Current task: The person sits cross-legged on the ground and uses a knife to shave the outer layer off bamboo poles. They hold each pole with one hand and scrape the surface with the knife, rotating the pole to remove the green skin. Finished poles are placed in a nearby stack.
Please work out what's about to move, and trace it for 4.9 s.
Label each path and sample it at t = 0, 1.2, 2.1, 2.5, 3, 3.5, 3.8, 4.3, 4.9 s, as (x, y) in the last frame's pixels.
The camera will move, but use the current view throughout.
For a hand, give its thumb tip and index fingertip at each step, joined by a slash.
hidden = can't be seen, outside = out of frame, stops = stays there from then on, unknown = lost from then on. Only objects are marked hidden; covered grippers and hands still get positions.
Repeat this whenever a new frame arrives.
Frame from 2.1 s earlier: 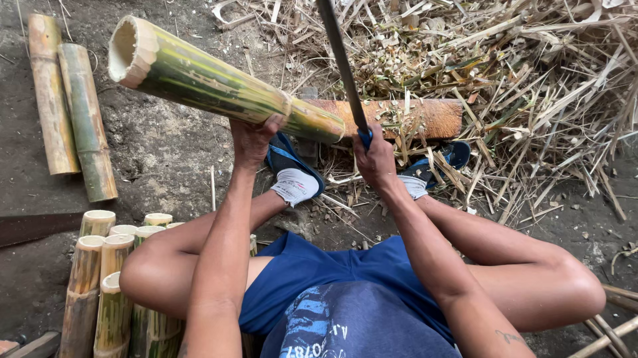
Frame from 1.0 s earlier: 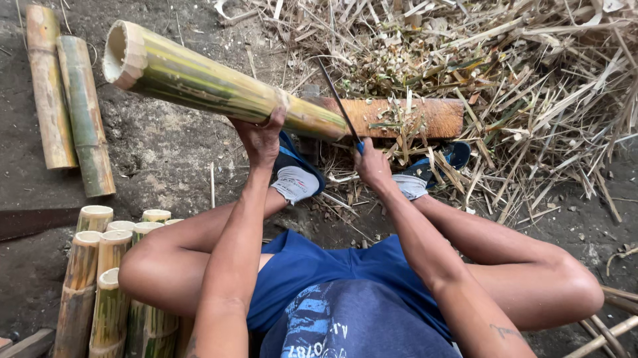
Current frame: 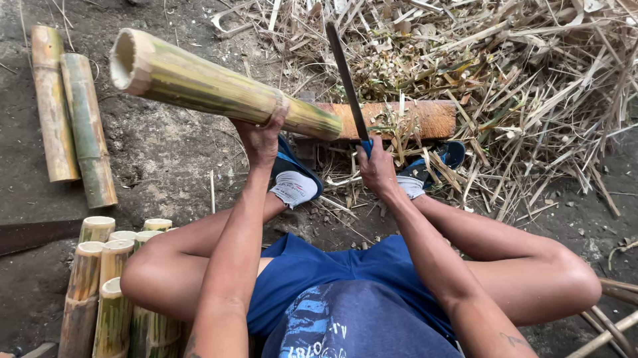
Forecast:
blue-handled knife: (349, 87) (350, 69) (342, 86) (339, 88) (347, 95) (341, 102) (341, 74) (344, 87) (345, 79)
left hand: (286, 112)/(238, 93) (286, 112)/(262, 89) (281, 114)/(235, 95) (288, 110)/(238, 91) (283, 115)/(241, 94) (283, 116)/(254, 93) (281, 118)/(253, 97) (289, 121)/(240, 98) (286, 124)/(228, 106)
right hand: (361, 149)/(369, 143) (359, 137)/(366, 135) (356, 148)/(364, 140) (350, 137)/(359, 134) (356, 139)/(365, 136) (352, 141)/(363, 138) (356, 138)/(364, 136) (360, 150)/(364, 148) (359, 146)/(367, 143)

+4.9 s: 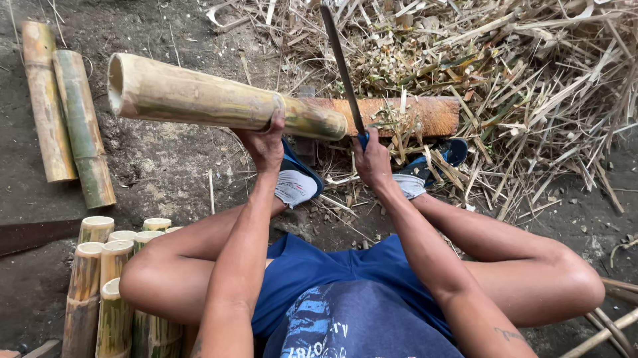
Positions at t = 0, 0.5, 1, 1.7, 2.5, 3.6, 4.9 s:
blue-handled knife: (344, 78) (339, 72) (351, 88) (355, 72) (356, 107) (366, 90) (370, 63)
green-streaked shaved bamboo pole: (229, 102) (235, 92) (229, 101) (234, 96) (240, 102) (265, 102) (242, 95)
left hand: (285, 123)/(226, 105) (295, 115)/(232, 96) (280, 118)/(250, 98) (286, 118)/(276, 102) (274, 120)/(238, 96) (305, 120)/(259, 93) (283, 114)/(260, 93)
right hand: (358, 145)/(366, 142) (353, 145)/(361, 138) (362, 144)/(367, 142) (364, 139)/(372, 136) (362, 154)/(371, 151) (373, 141)/(381, 139) (372, 130)/(380, 126)

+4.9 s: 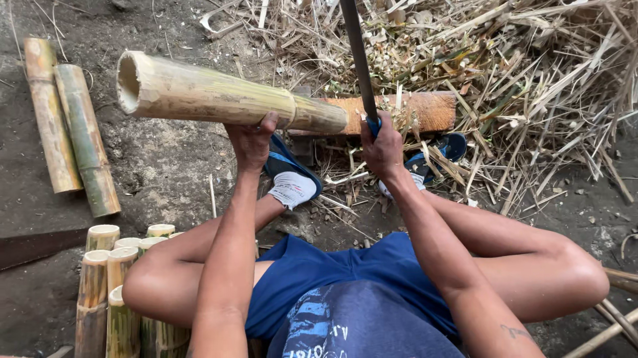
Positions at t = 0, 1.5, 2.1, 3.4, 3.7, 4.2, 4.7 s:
blue-handled knife: (360, 62) (170, 127) (65, 259) (178, 151) (184, 134) (348, 102) (425, 73)
green-streaked shaved bamboo pole: (234, 99) outside outside (122, 333) stops
grey-green bamboo pole: (87, 140) (87, 140) (87, 140) (125, 136) (122, 110) (245, 59) (315, 84)
left hand: (274, 117)/(251, 97) (86, 206)/outside (137, 354)/(104, 325) (165, 208)/(126, 206) (146, 160)/(153, 152) (250, 88)/(203, 56) (338, 99)/(262, 31)
right hand: (365, 128)/(374, 124) (227, 167)/(238, 163) (148, 252)/(143, 232) (218, 177)/(229, 175) (232, 172)/(242, 171) (367, 173)/(369, 163) (415, 169)/(426, 154)

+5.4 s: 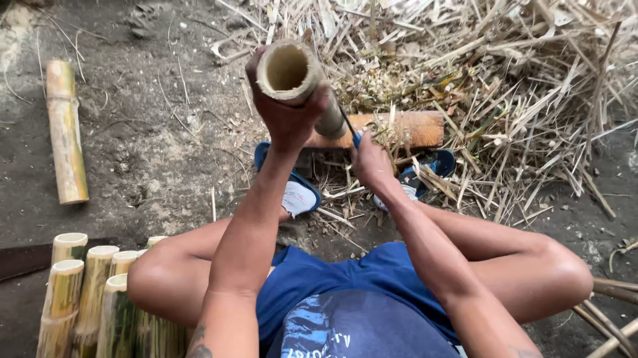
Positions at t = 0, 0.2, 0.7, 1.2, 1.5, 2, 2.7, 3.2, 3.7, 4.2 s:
blue-handled knife: (345, 117) (353, 102) (325, 78) (353, 117) (374, 64) (343, 75) (364, 148) (356, 136) (344, 120) (349, 134)
grey-green bamboo pole: (314, 97) (295, 102) (302, 97) (304, 98) (312, 99) (312, 103) (314, 117) (283, 110) (294, 121) (300, 125)
left hand: (324, 89)/(271, 52) (295, 90)/(242, 58) (309, 88)/(250, 57) (293, 103)/(246, 60) (301, 125)/(259, 69) (302, 113)/(247, 80) (292, 130)/(241, 93) (241, 112)/(168, 77) (256, 110)/(195, 101) (243, 111)/(192, 107)
right hand: (357, 149)/(367, 141) (366, 163)/(372, 153) (349, 141)/(357, 130) (364, 154)/(375, 150) (371, 144)/(382, 133) (363, 169)/(370, 152) (361, 162)/(368, 153) (358, 160)/(363, 163) (349, 152)/(350, 163) (358, 162)/(360, 178)

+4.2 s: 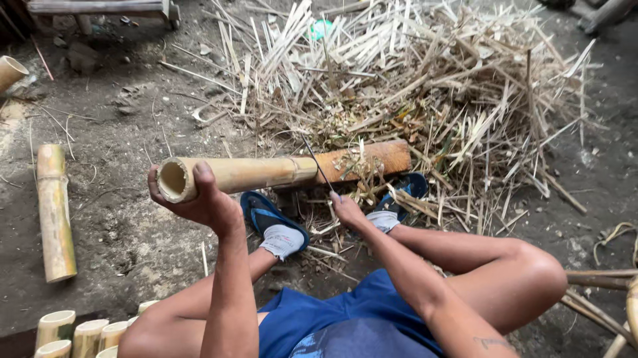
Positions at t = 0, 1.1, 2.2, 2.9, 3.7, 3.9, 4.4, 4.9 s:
blue-handled knife: (319, 167) (304, 162) (299, 173) (301, 160) (293, 162) (254, 166) (270, 168) (306, 156)
grey-green bamboo pole: (246, 174) (230, 174) (238, 169) (240, 168) (231, 168) (232, 169) (226, 166) (227, 173)
left hand: (197, 167)/(150, 169) (184, 182)/(147, 165) (181, 186)/(179, 151) (186, 184)/(190, 149) (156, 188)/(163, 148) (147, 194)/(168, 153) (150, 191)/(160, 153) (149, 195)/(157, 161)
right hand: (331, 193)/(336, 207) (308, 181)/(313, 198) (305, 184)/(308, 192) (318, 186)/(322, 191) (309, 186)/(315, 197) (299, 198)/(303, 201) (293, 197)/(300, 200) (317, 180)/(322, 198)

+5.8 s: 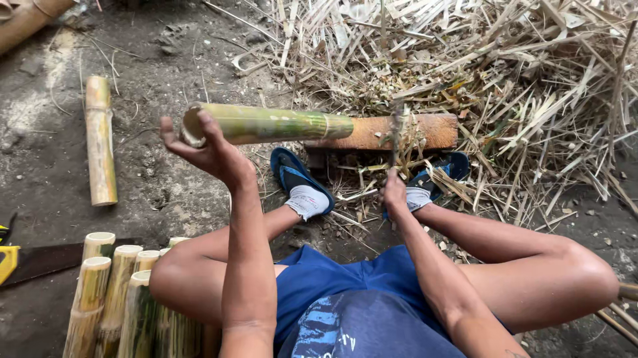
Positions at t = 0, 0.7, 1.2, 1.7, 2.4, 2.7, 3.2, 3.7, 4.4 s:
blue-handled knife: (396, 137) (357, 120) (350, 112) (362, 136) (287, 129) (312, 129) (303, 123) (298, 128) (315, 127)
grey-green bamboo pole: (271, 125) (293, 124) (285, 123) (284, 122) (278, 121) (273, 125) (279, 121) (277, 123) (271, 120)
left hand: (202, 117)/(164, 118) (233, 128)/(236, 107) (224, 123)/(216, 112) (220, 122)/(204, 108) (228, 127)/(198, 97) (219, 123)/(196, 100) (230, 131)/(212, 95) (226, 136)/(213, 93) (196, 131)/(205, 89)
right hand: (392, 167)/(384, 183) (362, 151)/(363, 160) (357, 142)/(358, 162) (368, 155)/(369, 175) (323, 170)/(326, 171) (337, 159)/(340, 167) (335, 168)/(339, 174) (338, 174)/(340, 184) (338, 166)/(342, 177)

